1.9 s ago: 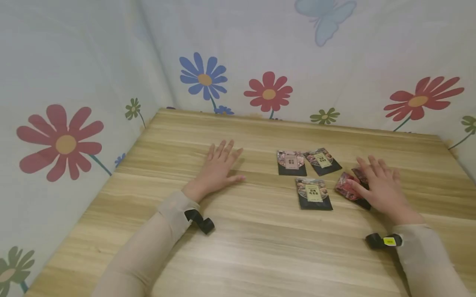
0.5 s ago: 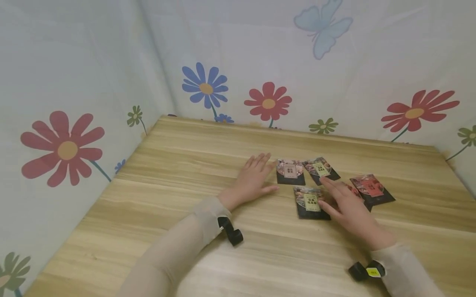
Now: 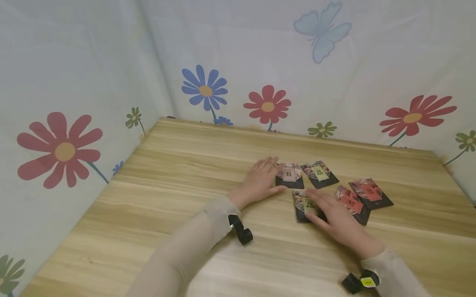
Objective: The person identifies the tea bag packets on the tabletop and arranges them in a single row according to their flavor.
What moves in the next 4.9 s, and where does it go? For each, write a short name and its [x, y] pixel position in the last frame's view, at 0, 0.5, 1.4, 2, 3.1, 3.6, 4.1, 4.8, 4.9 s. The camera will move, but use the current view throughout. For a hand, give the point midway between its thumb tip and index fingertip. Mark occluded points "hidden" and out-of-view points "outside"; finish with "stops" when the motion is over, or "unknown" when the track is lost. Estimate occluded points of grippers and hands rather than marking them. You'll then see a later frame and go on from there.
pink-label tea packet: [289, 175] [290, 176] [288, 177] [284, 179] [270, 191] [263, 195] [258, 199] [252, 201] [251, 201]
left hand: [280, 174] [288, 175] [286, 178] [284, 180] [270, 189] [263, 195] [258, 198] [252, 203] [250, 203]

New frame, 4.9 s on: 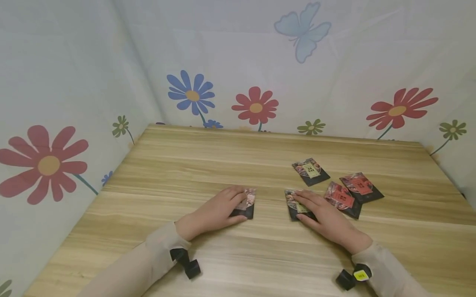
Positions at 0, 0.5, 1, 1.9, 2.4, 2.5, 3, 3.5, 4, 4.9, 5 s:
pink-label tea packet: [243, 203] [237, 204] [232, 203] stops
yellow-label tea packet: [300, 205] [300, 205] [300, 205] [299, 204] [296, 203] [294, 203] [289, 202] [282, 202] [272, 204] [258, 205] [257, 205]
left hand: [243, 205] [236, 206] [231, 204] stops

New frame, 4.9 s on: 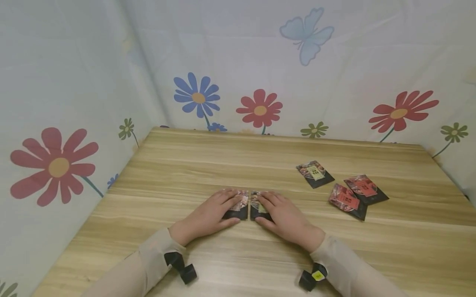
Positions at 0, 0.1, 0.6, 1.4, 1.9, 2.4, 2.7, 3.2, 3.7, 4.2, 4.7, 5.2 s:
yellow-label tea packet: [315, 174] [315, 174] [315, 174] [315, 174] [312, 174] [312, 174] [311, 174] [311, 176] [309, 180] [306, 187] [303, 193] [299, 200]

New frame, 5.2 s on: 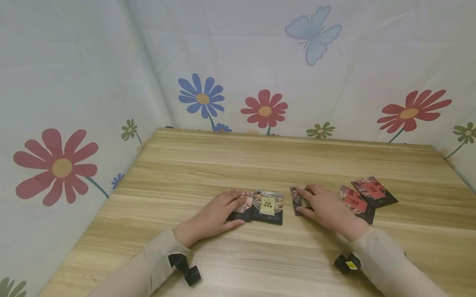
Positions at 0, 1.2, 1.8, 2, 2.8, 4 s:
yellow-label tea packet: [305, 201] [300, 209] stops
right hand: [291, 197] [286, 206] [282, 207] [284, 206] [315, 200] [337, 201]

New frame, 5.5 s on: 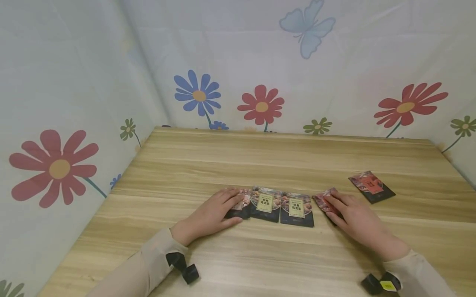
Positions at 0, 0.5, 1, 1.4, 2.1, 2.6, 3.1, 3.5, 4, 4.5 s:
right hand: [319, 203] [318, 205] [314, 206] [313, 206] [313, 207] [324, 197] [338, 187] [350, 183] [354, 185] [353, 186]

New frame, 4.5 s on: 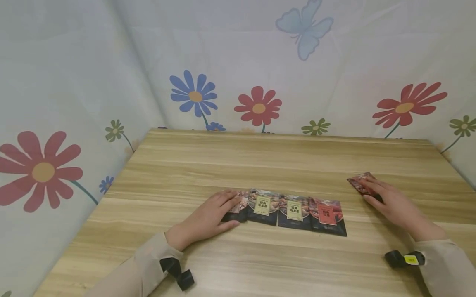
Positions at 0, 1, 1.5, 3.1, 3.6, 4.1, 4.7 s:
red-label tea packet: [368, 186] [368, 189] [368, 192] [358, 204] [357, 207] [357, 211] [360, 218]
right hand: [352, 187] [353, 191] [351, 192] [340, 203] [338, 206] [339, 208] [342, 217]

